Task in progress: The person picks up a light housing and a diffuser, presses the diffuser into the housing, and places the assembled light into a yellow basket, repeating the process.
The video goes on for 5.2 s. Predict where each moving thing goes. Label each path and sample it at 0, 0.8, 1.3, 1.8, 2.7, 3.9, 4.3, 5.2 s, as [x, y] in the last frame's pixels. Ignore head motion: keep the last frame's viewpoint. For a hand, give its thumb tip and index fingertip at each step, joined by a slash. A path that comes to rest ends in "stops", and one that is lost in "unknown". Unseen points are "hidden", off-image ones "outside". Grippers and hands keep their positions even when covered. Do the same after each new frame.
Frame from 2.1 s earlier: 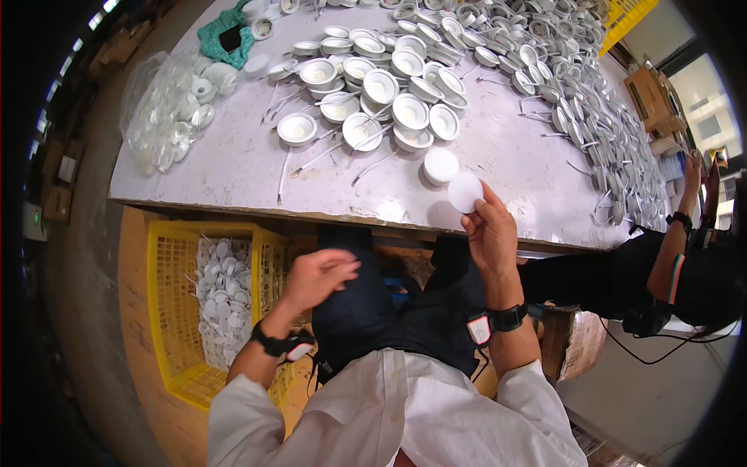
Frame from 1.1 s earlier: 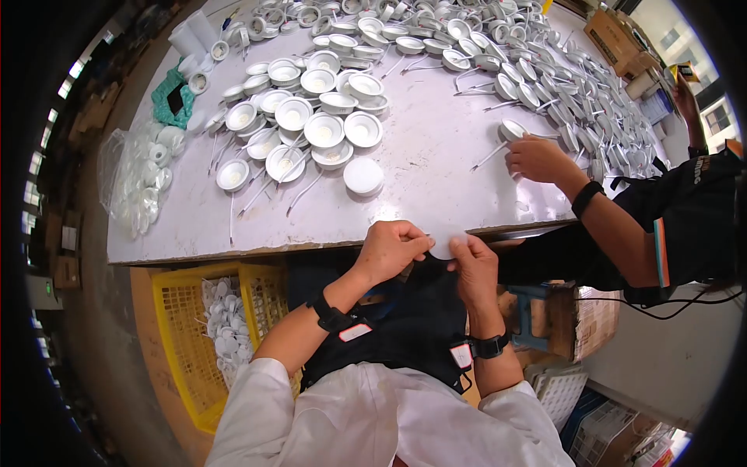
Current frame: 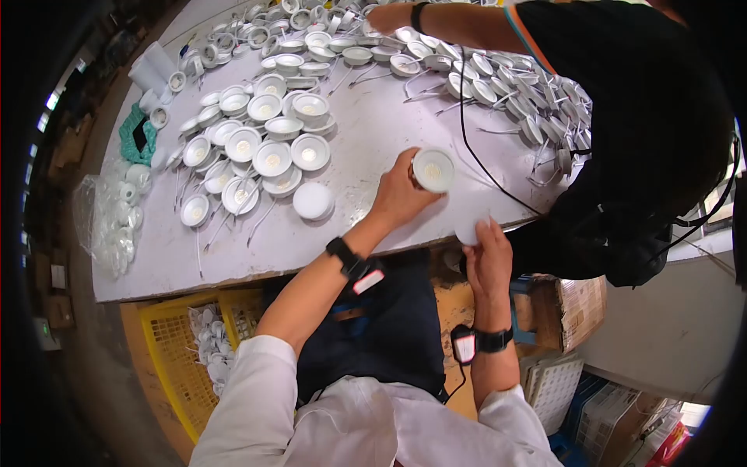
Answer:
round white diffuser disc: [472, 229] [357, 258] [339, 269] [240, 303] hidden hidden hidden hidden
white round light housing with wire: [433, 170] [349, 265] [329, 275] [233, 307] hidden hidden hidden hidden
round white diffuser disc: [313, 200] [313, 200] [313, 200] [313, 200] [317, 196] [371, 246] [404, 243] [466, 244]
left hand: [442, 192]/[421, 154] [355, 276]/[345, 235] [333, 279]/[326, 244] [243, 305]/[227, 286] [213, 389]/[208, 389] [356, 241]/[367, 251] [390, 244]/[391, 255] [440, 228]/[452, 216]
right hand: [481, 221]/[474, 211] [368, 253]/[372, 236] [347, 260]/[352, 250] [318, 228]/[329, 213] [330, 197]/[334, 188] [389, 240]/[382, 235] [411, 242]/[404, 243] [474, 249]/[471, 243]

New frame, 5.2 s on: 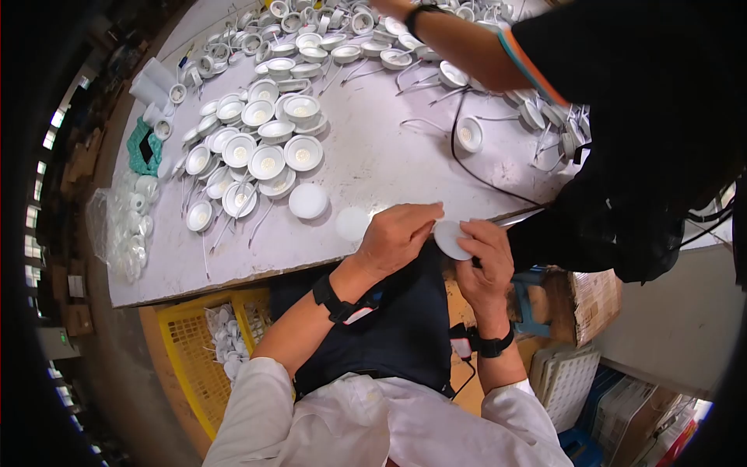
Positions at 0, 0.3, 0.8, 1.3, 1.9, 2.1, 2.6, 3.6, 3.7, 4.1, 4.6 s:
round white diffuser disc: [454, 238] [485, 246] [529, 222] [396, 269] [322, 281] [287, 291] hidden hidden hidden hidden hidden
white round light housing with wire: [469, 134] [469, 134] [498, 179] [402, 264] [331, 276] [295, 288] hidden hidden hidden hidden hidden
round white diffuser disc: [354, 224] [354, 224] [354, 224] [354, 224] [354, 224] [354, 224] [351, 246] [328, 287] [326, 289] [337, 294] [361, 302]
left hand: [429, 222]/[439, 209] [455, 157]/[448, 117] [497, 200]/[487, 146] [403, 302]/[391, 238] [320, 273]/[321, 257] [286, 284]/[285, 268] [214, 364]/[216, 363] [288, 303]/[287, 291] [288, 303]/[287, 292] [318, 317]/[319, 296] [343, 316]/[349, 310]
right hand: [464, 243]/[458, 237] [487, 255]/[492, 244] [535, 226]/[536, 206] [408, 267]/[416, 238] [332, 278]/[336, 260] [321, 283]/[324, 258] [352, 261]/[335, 250] [340, 282]/[334, 271] [340, 282]/[329, 280] [340, 292]/[337, 287] [364, 310]/[360, 302]

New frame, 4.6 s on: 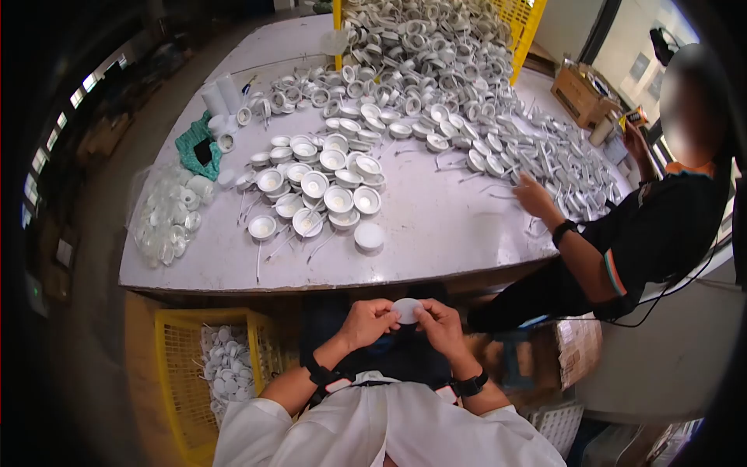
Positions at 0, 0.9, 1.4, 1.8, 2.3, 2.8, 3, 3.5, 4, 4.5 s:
round white diffuser disc: [406, 311] [482, 300] [497, 287] [443, 280] [381, 278] [386, 277] [385, 279] [360, 278] [238, 331] hidden
white round light housing with wire: hidden [489, 214] [473, 226] [420, 271] [376, 276] [383, 274] [382, 275] [355, 275] [238, 330] hidden
left hand: [397, 315]/[400, 313] [485, 230]/[475, 197] [476, 242]/[463, 218] [428, 292]/[417, 252] [383, 301]/[371, 257] [380, 277]/[377, 258] [378, 277]/[379, 260] [358, 279]/[353, 259] [227, 324]/[229, 323] [233, 353]/[234, 354]
right hand: [417, 309]/[412, 305] [489, 299]/[483, 296] [505, 283]/[500, 279] [450, 275]/[444, 269] [387, 272]/[388, 264] [390, 272]/[391, 263] [389, 273]/[391, 269] [367, 273]/[365, 268] [375, 233]/[381, 230] [389, 234]/[390, 231]

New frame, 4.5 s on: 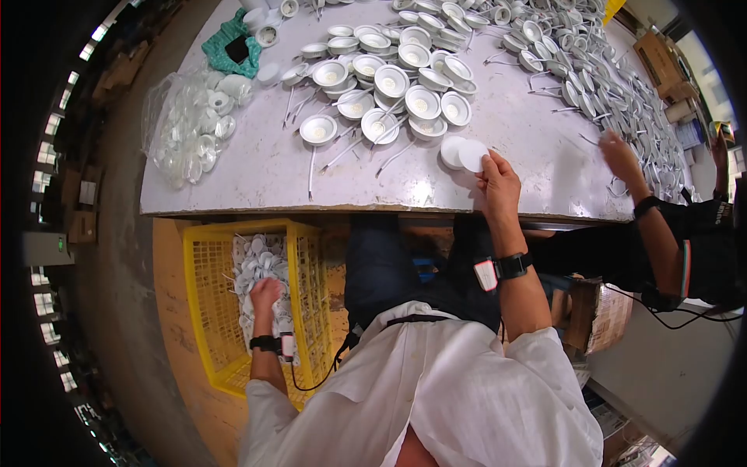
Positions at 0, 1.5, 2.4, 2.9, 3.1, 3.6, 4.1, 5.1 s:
round white diffuser disc: [473, 155] [562, 217] [569, 217] [485, 210] [476, 209] [462, 212] [344, 216] hidden
white round light housing with wire: hidden [587, 142] [566, 201] [490, 211] [481, 210] [466, 212] [345, 216] hidden
round white diffuser disc: [453, 152] [453, 152] [453, 152] [453, 152] [453, 152] [453, 152] [453, 152] [478, 175]
left hand: [272, 278]/[272, 277] [550, 178]/[554, 150] [559, 229]/[555, 179] [489, 226]/[476, 189] [477, 218]/[468, 191] [458, 215]/[459, 191] [335, 211]/[338, 201] [396, 232]/[401, 225]
right hand: [485, 157]/[483, 152] [569, 216]/[565, 213] [578, 218]/[575, 207] [497, 210]/[497, 199] [488, 209]/[489, 197] [471, 208]/[473, 201] [471, 169]/[478, 160] [490, 177]/[487, 173]

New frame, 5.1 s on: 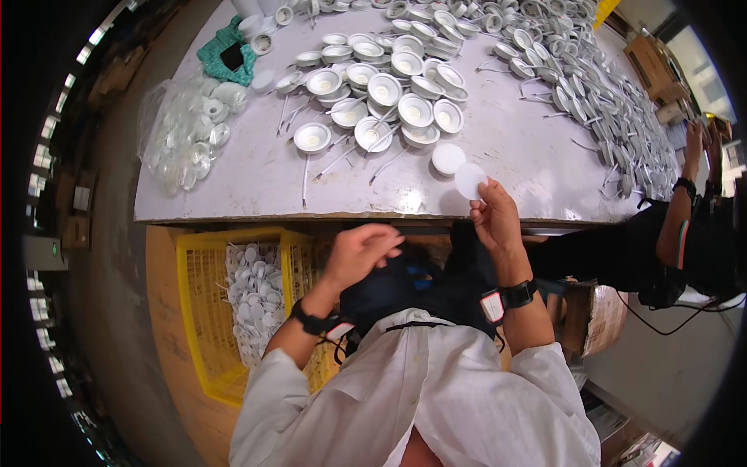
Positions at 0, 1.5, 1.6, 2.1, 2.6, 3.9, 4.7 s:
round white diffuser disc: [470, 181] [573, 220] [576, 225] [585, 229] [506, 219] [422, 223] hidden
white round light housing with wire: hidden [573, 151] [573, 151] [574, 180] [507, 219] [423, 223] hidden
round white diffuser disc: [448, 158] [448, 158] [448, 158] [448, 158] [448, 158] [448, 158] [474, 160]
left hand: [390, 238]/[395, 231] [560, 164]/[560, 134] [565, 165]/[563, 133] [574, 201]/[559, 161] [506, 241]/[501, 192] [420, 214]/[416, 202] [244, 318]/[241, 318]
right hand: [483, 183]/[480, 179] [575, 232]/[580, 222] [576, 237]/[582, 226] [584, 244]/[591, 232] [517, 221]/[516, 205] [453, 209]/[450, 198] [483, 162]/[483, 153]

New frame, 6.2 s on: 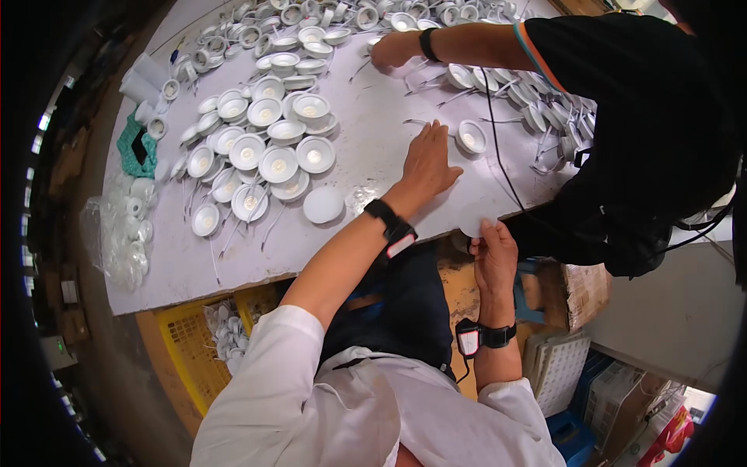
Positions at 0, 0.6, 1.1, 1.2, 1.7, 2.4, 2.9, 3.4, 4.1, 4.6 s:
round white diffuser disc: [476, 223] [473, 231] [334, 288] [330, 280] [312, 284] [303, 287] [241, 297] [209, 346] hidden hidden
white round light housing with wire: [472, 138] [441, 181] [299, 285] [291, 286] [304, 289] [296, 291] [232, 302] [207, 346] hidden hidden
round white diffuser disc: [323, 204] [323, 204] [323, 204] [323, 204] [323, 204] [323, 204] [323, 204] [324, 204] [332, 248] [368, 259]
left hand: [458, 165]/[443, 127] [451, 205]/[421, 174] [329, 292]/[285, 257] [321, 294]/[278, 262] [323, 307]/[292, 266] [298, 282]/[296, 265] [236, 296]/[233, 280] [204, 347]/[198, 345] [299, 289]/[302, 271] [353, 263]/[367, 268]
right hand: [486, 221]/[482, 219] [478, 240]/[482, 226] [357, 290]/[337, 289] [344, 287]/[337, 269] [321, 280]/[325, 258] [309, 286]/[312, 272] [326, 215]/[344, 191] [326, 208]/[339, 187] [340, 252]/[340, 228] [383, 260]/[374, 245]

